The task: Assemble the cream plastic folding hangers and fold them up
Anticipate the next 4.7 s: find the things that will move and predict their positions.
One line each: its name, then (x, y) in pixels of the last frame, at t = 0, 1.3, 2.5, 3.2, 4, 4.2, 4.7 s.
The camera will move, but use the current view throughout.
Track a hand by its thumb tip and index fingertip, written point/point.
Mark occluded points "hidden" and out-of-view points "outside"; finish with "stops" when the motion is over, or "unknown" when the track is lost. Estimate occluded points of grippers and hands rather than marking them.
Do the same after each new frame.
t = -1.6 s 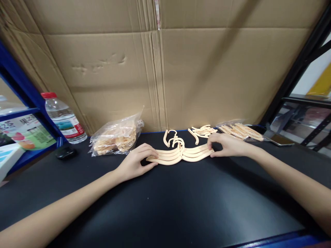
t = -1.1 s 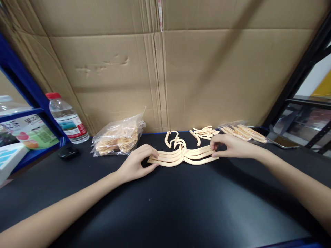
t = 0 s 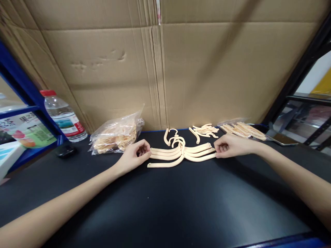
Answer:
cream plastic hanger arm: (165, 137) (165, 137) (165, 137) (159, 138) (165, 168) (161, 166) (162, 170)
cream plastic hanger hook: (174, 130) (174, 130) (174, 130) (172, 129) (190, 133) (198, 141) (190, 152)
left hand: (153, 153)/(150, 154) (155, 160)/(156, 157) (155, 139)/(155, 138) (165, 133)/(162, 132) (178, 169)/(166, 165) (177, 171)/(168, 167) (178, 173)/(174, 171)
right hand: (217, 156)/(222, 156) (214, 153)/(226, 153) (199, 128)/(208, 135) (169, 135)/(171, 137) (192, 147)/(191, 146) (191, 157)/(192, 156) (188, 167)/(189, 171)

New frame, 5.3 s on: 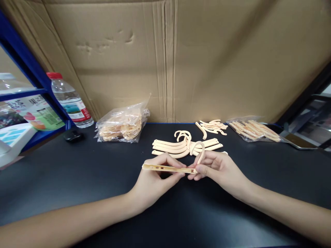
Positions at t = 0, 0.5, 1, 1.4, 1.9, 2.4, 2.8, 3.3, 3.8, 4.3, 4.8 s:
cream plastic hanger arm: (168, 169) (169, 169) (170, 159) (171, 159) (168, 158) (165, 156) (166, 157) (167, 158) (164, 161) (162, 167) (163, 168)
cream plastic hanger hook: (201, 149) (204, 151) (205, 149) (189, 148) (186, 146) (182, 144) (182, 145) (185, 145) (183, 156) (179, 167) (178, 169)
cream plastic hanger arm: (210, 132) (210, 132) (210, 132) (210, 132) (203, 127) (204, 151) (199, 159) (209, 139) (200, 144) (202, 148) (203, 151)
left hand: (185, 173)/(182, 171) (188, 174)/(182, 173) (190, 168)/(178, 159) (191, 170)/(183, 163) (190, 169)/(181, 162) (187, 165)/(179, 161) (187, 165)/(179, 160) (191, 171)/(181, 161) (192, 174)/(187, 169) (192, 177)/(190, 177) (192, 179)/(189, 177)
right hand: (193, 167)/(195, 168) (193, 166)/(196, 168) (195, 164)/(194, 169) (204, 141)/(199, 145) (205, 132)/(203, 135) (208, 132)/(204, 132) (199, 163)/(194, 163) (217, 139)/(210, 135) (194, 164)/(193, 157) (194, 170)/(194, 166) (195, 172)/(195, 169)

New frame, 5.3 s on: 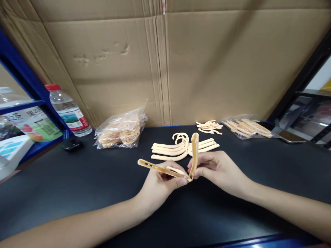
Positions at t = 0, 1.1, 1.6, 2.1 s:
cream plastic hanger arm: (163, 169) (169, 156) (171, 165) (176, 161)
cream plastic hanger hook: (176, 170) (193, 135) (192, 143) (189, 142)
cream plastic hanger arm: (195, 156) (210, 157) (208, 158) (195, 159)
left hand: (191, 180)/(188, 178) (169, 155)/(165, 153) (164, 163)/(162, 167) (182, 161)/(175, 144)
right hand: (193, 174)/(190, 174) (217, 156)/(217, 152) (213, 157)/(213, 156) (190, 158)/(193, 140)

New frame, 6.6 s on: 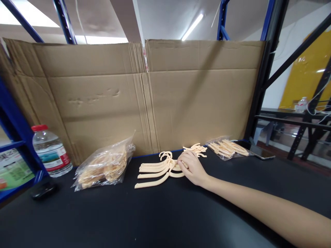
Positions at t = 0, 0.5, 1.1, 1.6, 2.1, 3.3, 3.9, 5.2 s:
cream plastic hanger arm: (153, 183) (153, 183) (153, 183) (156, 183) (157, 179) (158, 175) (156, 181) (153, 180)
cream plastic hanger hook: (172, 163) (172, 163) (172, 163) (171, 164) (169, 160) (169, 158) (170, 160) (160, 161)
small notched hanger extension: hidden hidden hidden hidden (203, 154) (202, 159) (201, 149) (196, 158)
right hand: (179, 161)/(179, 167) (187, 157)/(184, 160) (203, 149)/(199, 148) (204, 154)/(204, 156) (201, 155)/(203, 157) (209, 160)/(213, 162) (199, 162)/(199, 159) (193, 168)/(197, 171)

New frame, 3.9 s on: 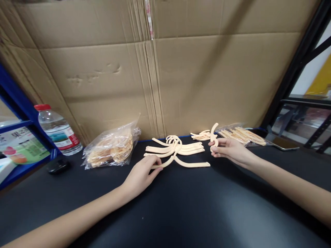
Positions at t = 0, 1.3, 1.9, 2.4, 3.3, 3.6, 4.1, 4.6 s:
cream plastic hanger arm: (161, 165) (158, 164) (157, 163) (153, 163) (158, 179) (160, 178) (159, 176) (152, 177)
cream plastic hanger hook: (176, 145) (166, 145) (166, 133) (161, 130) (173, 159) stops
cream plastic hanger arm: (192, 165) (188, 161) (188, 160) (186, 153) (193, 175) stops
small notched hanger extension: (214, 135) (209, 145) (212, 146) (215, 143) (218, 167) (217, 166) (218, 168) (217, 170)
left hand: (160, 167)/(160, 169) (159, 165)/(161, 165) (158, 165)/(162, 163) (155, 162)/(158, 160) (153, 181)/(156, 182) (155, 180)/(157, 181) (155, 178)/(157, 178) (161, 159)/(165, 147)
right hand: (210, 149)/(209, 146) (203, 155)/(207, 158) (202, 156)/(207, 157) (207, 150)/(208, 150) (218, 166)/(219, 163) (217, 164)/(219, 163) (218, 165)/(222, 166) (190, 159)/(184, 149)

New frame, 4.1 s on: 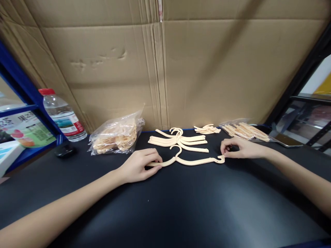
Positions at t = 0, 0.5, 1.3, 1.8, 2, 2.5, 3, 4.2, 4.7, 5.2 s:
small notched hanger extension: (222, 159) (221, 161) (221, 161) (219, 157) (218, 155) (218, 154) (216, 154) (220, 151) stops
left hand: (160, 165)/(162, 166) (165, 149)/(169, 137) (163, 143)/(167, 136) (155, 168)/(160, 168) (155, 167)/(160, 167) (155, 166)/(159, 166) (154, 164)/(157, 165) (146, 151)/(150, 147) (148, 150)/(152, 145) (154, 148)/(160, 145)
right hand: (222, 157)/(225, 158) (194, 149)/(189, 140) (194, 137)/(184, 133) (209, 163)/(209, 162) (208, 160)/(209, 161) (207, 158)/(207, 159) (206, 157)/(205, 158) (219, 134)/(216, 136) (222, 130)/(219, 132) (211, 127)/(208, 128)

